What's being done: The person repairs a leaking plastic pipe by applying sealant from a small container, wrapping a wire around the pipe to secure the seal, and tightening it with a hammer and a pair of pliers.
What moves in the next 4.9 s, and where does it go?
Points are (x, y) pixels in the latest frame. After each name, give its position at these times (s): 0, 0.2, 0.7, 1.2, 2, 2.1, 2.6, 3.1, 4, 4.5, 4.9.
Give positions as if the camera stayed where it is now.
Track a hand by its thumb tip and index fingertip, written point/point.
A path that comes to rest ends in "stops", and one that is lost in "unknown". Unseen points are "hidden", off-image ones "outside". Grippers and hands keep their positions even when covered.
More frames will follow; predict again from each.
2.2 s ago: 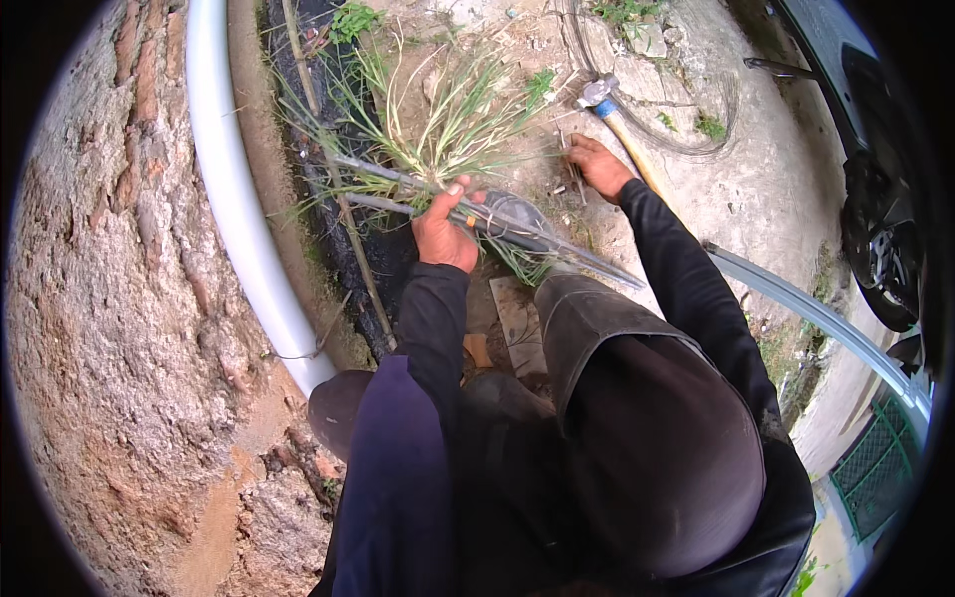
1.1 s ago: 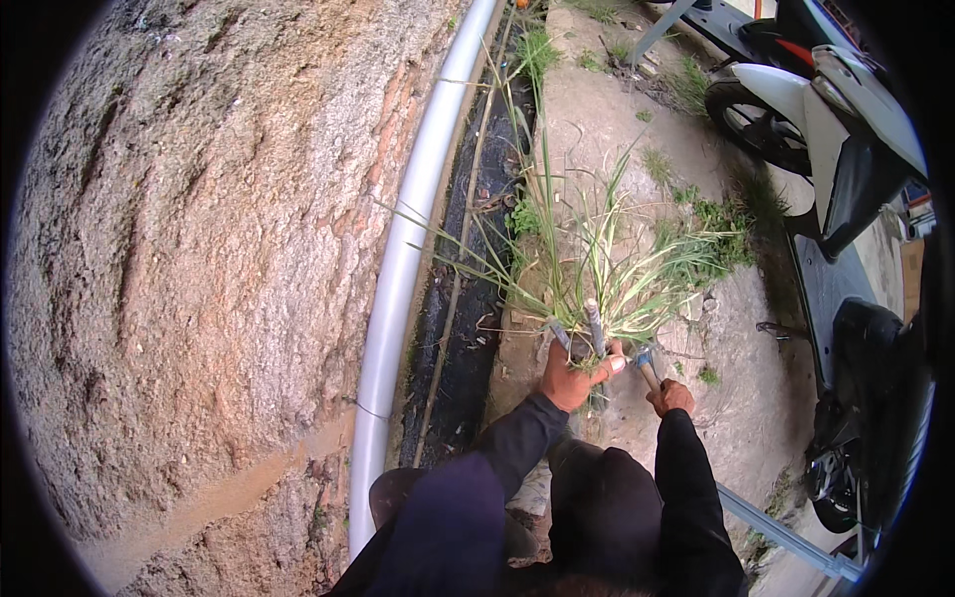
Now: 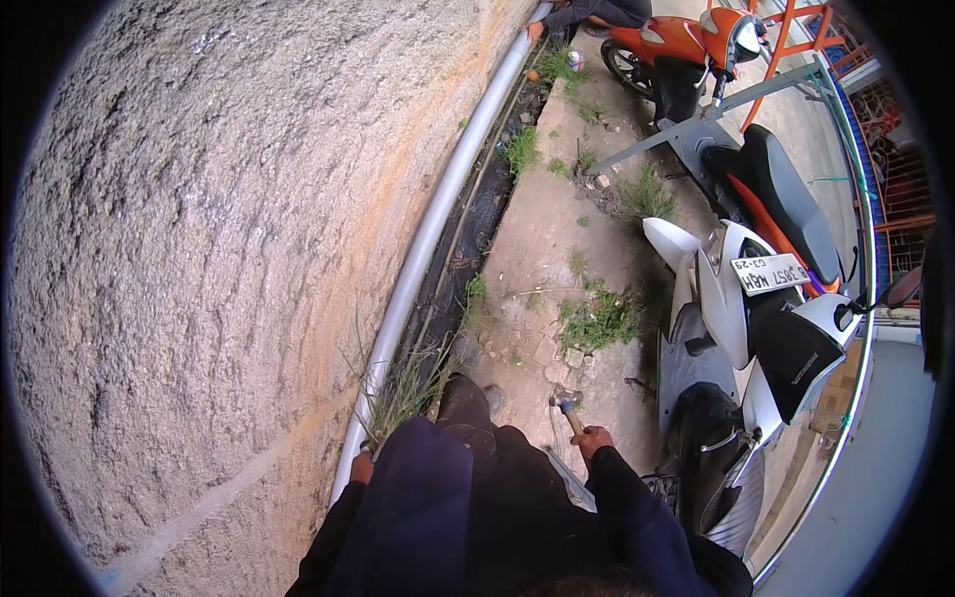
ball-peen hammer with blue band: (573, 418) (591, 356) (627, 211) (635, 104) (609, 54) (601, 74) (603, 139) (613, 121) stops
uprooted clump of grass: (403, 394) (401, 389) (429, 255) (484, 164) (518, 65) (526, 66) (556, 44) (572, 56) (574, 92) stops
steel rebar rod: hidden hidden hidden hidden hidden hidden (542, 20) (563, 54) (581, 132) (571, 106) (555, 53)
steel rebar rod: hidden hidden hidden hidden hidden hidden (552, 33) (573, 65) (598, 118) stops
black and orange pliers: hidden hidden hidden hidden hidden hidden (556, 37) (588, 67) (588, 119) stops
coil of thin wire: (561, 436) (579, 369) (609, 184) (607, 111) (601, 46) (603, 67) (607, 110) (610, 80) stops
left hand: (392, 461)/(378, 459) (402, 450)/(389, 448) (417, 291)/(408, 289) (496, 187)/(485, 192) (527, 69)/(518, 73) (536, 66)/(528, 71) (558, 34)/(559, 41) (579, 53)/(580, 61) (580, 127)/(577, 132) (567, 96)/(565, 100) (560, 55)/(559, 57)
right hand: (571, 439)/(579, 435) (591, 376)/(599, 375) (629, 233)/(633, 239) (638, 113)/(643, 123) (615, 65)/(621, 68) (613, 82)/(615, 84) (606, 141)/(612, 145) (595, 90)/(596, 98) (621, 123)/(620, 130) (627, 126)/(626, 127) (613, 126)/(614, 128)

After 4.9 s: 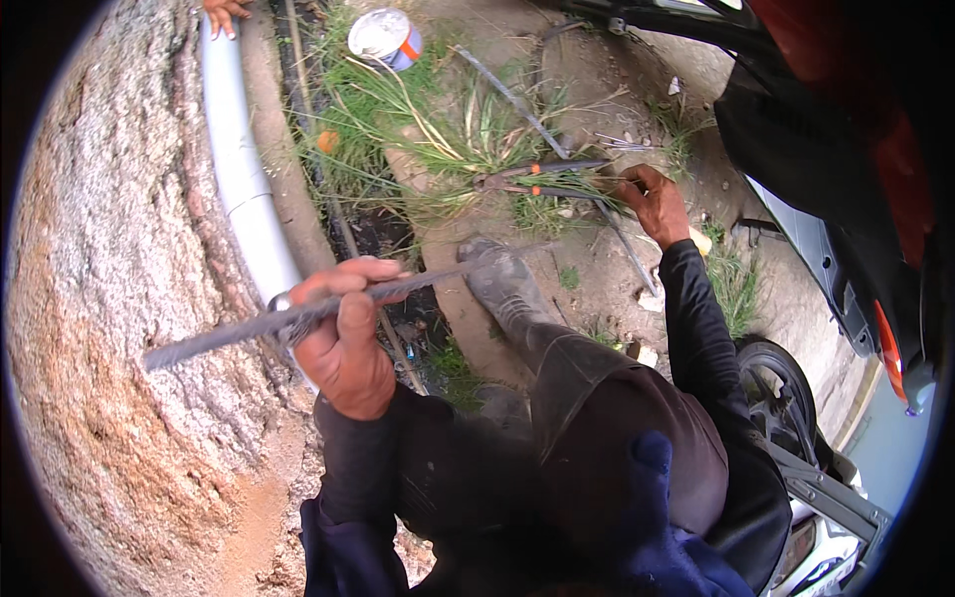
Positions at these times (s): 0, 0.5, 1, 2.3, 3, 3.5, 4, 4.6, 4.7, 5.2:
ball-peen hammer with blue band: (634, 200) (619, 188) (648, 133) (430, 134) (389, 94) (56, 208) (83, 243) (59, 255) (39, 227) (82, 248)
steel rebar rod: (321, 309) (87, 354) (173, 241) (189, 207) (187, 195) (180, 191) (181, 194) (192, 199) (195, 199) (186, 209)
left hand: (349, 295)/(351, 275) (171, 242)/(168, 241) (227, 193)/(219, 201) (236, 163)/(226, 168) (264, 175)/(254, 171) (263, 170)/(261, 178) (263, 169)/(260, 182) (269, 175)/(263, 188) (272, 176)/(267, 193) (262, 179)/(235, 179)
right hand: (621, 190)/(621, 184) (620, 203)/(631, 187) (653, 171)/(668, 171) (460, 162)/(465, 162) (437, 128)/(432, 115) (160, 137)/(114, 95) (165, 169)/(124, 148) (149, 175)/(103, 143) (128, 154)/(79, 117) (172, 181)/(116, 144)

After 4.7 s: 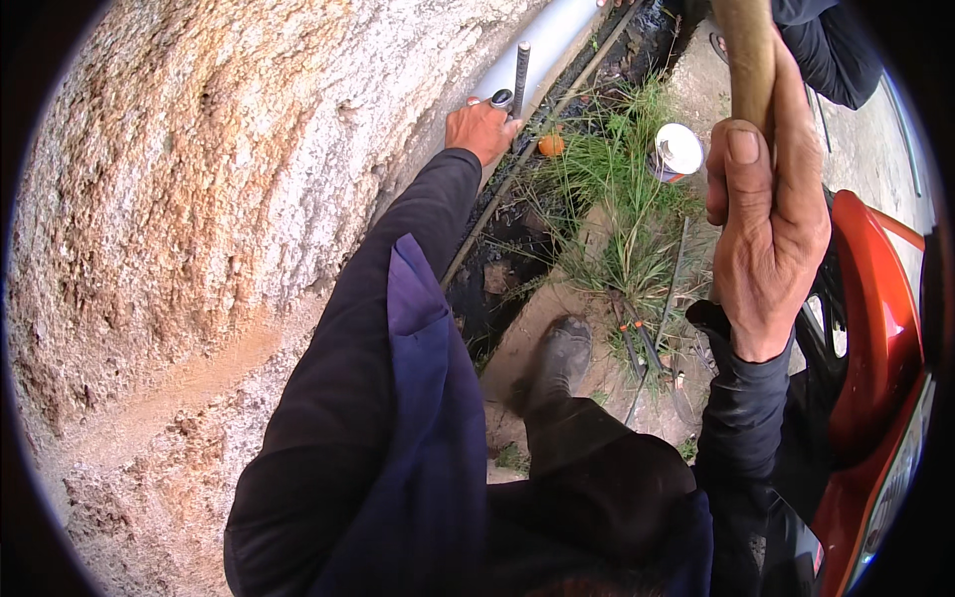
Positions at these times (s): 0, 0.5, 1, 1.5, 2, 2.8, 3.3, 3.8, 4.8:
ball-peen hammer with blue band: (749, 60) (672, 81) (583, 95) (582, 103) (584, 87) (575, 104) (567, 103) (566, 96) (682, 125)
left hand: (523, 125)/(499, 125) (520, 120)/(503, 91) (523, 125)/(494, 70) (525, 124)/(489, 68) (522, 127)/(485, 65) (530, 125)/(488, 68) (520, 124)/(486, 67) (508, 127)/(474, 72) (523, 124)/(484, 65)
right hand: (724, 126)/(748, 47) (672, 148)/(695, 69) (621, 159)/(624, 102) (608, 160)/(604, 110) (610, 162)/(615, 107) (599, 169)/(603, 121) (593, 179)/(596, 128) (591, 166)/(602, 116) (632, 171)/(656, 124)

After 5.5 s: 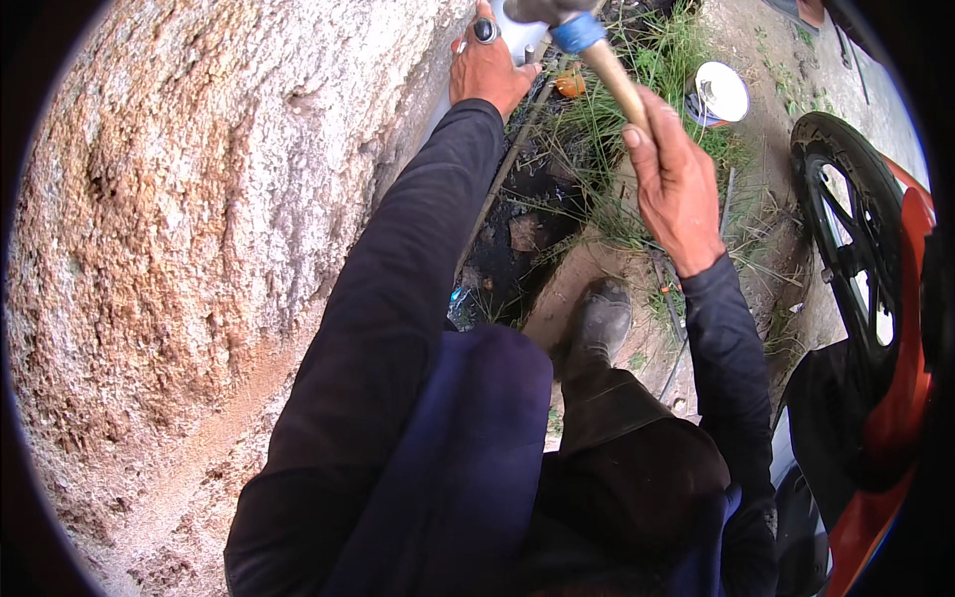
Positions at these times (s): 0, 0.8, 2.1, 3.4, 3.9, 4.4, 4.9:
ball-peen hammer with blue band: (600, 60) (613, 59) (619, 72) (587, 76) (748, 296) (752, 331) (760, 346)
left hand: (533, 61)/(487, 2) (531, 67)/(486, 11) (537, 61)/(486, 18) (534, 58)/(485, 12) (526, 61)/(501, 31) (566, 333)/(571, 307) (609, 342)/(605, 326)
right hand: (621, 131)/(627, 90) (630, 121)/(638, 98) (621, 124)/(634, 112) (614, 126)/(636, 135) (732, 323)/(743, 324) (752, 338)/(760, 336) (744, 310)/(753, 298)

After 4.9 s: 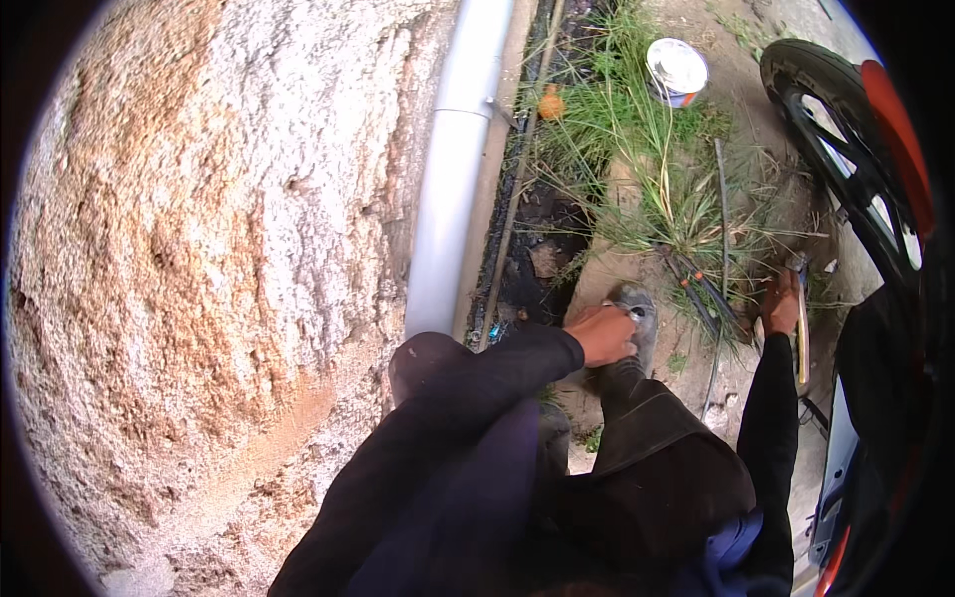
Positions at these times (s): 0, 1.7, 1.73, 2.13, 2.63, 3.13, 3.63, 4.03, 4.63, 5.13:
ball-peen hammer with blue band: (801, 313) (794, 233) (781, 215) (567, 153) (504, 113) (481, 117) (491, 92) (500, 86) (489, 101) (477, 104)
left hand: (637, 347)/(631, 333) (466, 111)/(445, 93) (472, 109)/(448, 89) (455, 104)/(432, 82) (456, 108)/(435, 80) (448, 108)/(431, 84) (445, 103)/(429, 80) stops
right hand: (776, 281)/(782, 266) (776, 262)/(780, 232) (762, 260)/(765, 227) (576, 194)/(563, 172) (513, 144)/(499, 147) (494, 145)/(486, 146) (498, 129)/(489, 135) (499, 124)/(494, 132) (501, 128)/(500, 141) (485, 138)/(491, 150)

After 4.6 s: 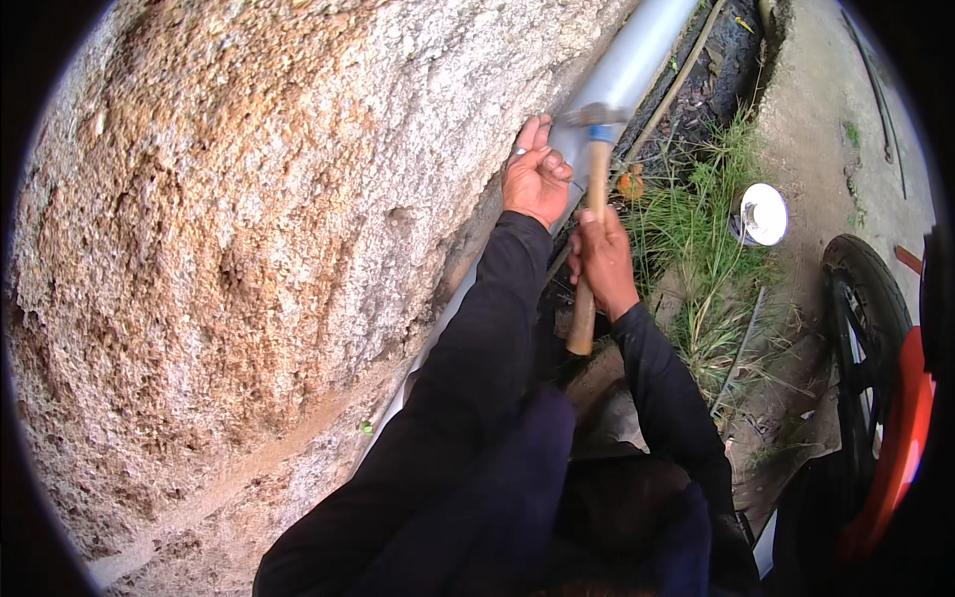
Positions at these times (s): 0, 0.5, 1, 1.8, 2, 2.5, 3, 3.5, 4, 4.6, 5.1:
ball-peen hammer with blue band: (598, 182) (586, 178) (629, 180) (621, 171) (683, 192) (578, 186) (593, 175) (623, 176) (676, 195) (582, 176) (613, 180)
left hand: (544, 147)/(534, 115) (541, 149)/(531, 120) (526, 274)/(524, 232) (511, 261)/(488, 211) (517, 261)/(491, 210) (519, 260)/(492, 209) (521, 260)/(495, 209) (515, 261)/(487, 210) stops
right hand: (595, 209)/(587, 219) (575, 211)/(575, 222) (610, 205)/(601, 217) (596, 201)/(592, 215) (619, 204)/(612, 212) (586, 210)/(585, 217) (589, 199)/(588, 212) (598, 203)/(595, 213) (613, 203)/(606, 211) (567, 201)/(572, 213) (585, 206)/(584, 219)

